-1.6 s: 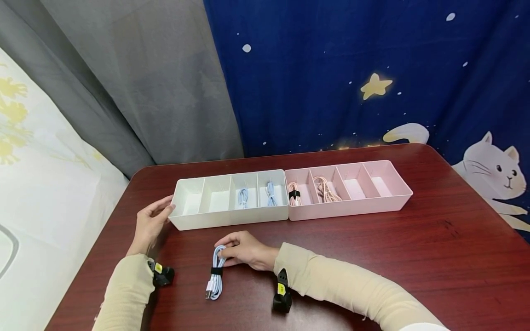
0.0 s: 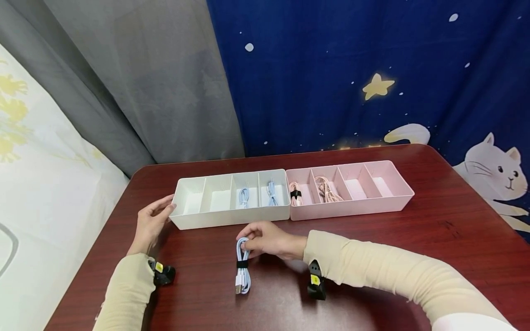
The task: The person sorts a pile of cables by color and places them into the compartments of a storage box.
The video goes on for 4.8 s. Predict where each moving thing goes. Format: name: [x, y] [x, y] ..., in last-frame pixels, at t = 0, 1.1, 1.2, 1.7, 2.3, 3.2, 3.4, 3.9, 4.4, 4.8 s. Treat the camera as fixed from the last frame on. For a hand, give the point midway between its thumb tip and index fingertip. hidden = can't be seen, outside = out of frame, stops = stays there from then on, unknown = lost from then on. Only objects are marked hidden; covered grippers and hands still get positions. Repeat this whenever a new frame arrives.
light blue coiled cable with black strap: [243, 266] [239, 233] [238, 231] [233, 220] [229, 209] [227, 201] [226, 199] [221, 193] [220, 187] [218, 183]
right hand: [235, 246] [231, 214] [230, 212] [225, 202] [221, 190] [218, 183] [217, 182] [214, 176] [213, 169] [210, 166]

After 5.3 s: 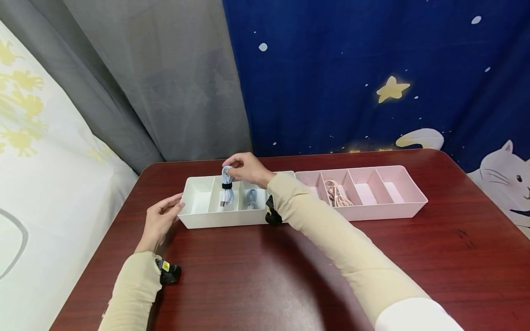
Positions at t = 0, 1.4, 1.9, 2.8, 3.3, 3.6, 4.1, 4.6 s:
light blue coiled cable with black strap: [227, 187] [225, 198] stops
right hand: [219, 170] [215, 183] [212, 188] [214, 187] stops

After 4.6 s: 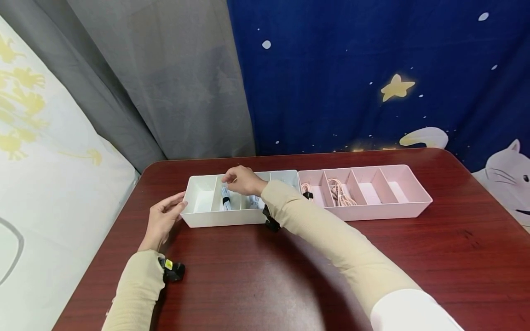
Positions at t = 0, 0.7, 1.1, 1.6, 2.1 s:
right hand: [220, 184] [227, 186] [231, 199] [247, 206] [290, 188]

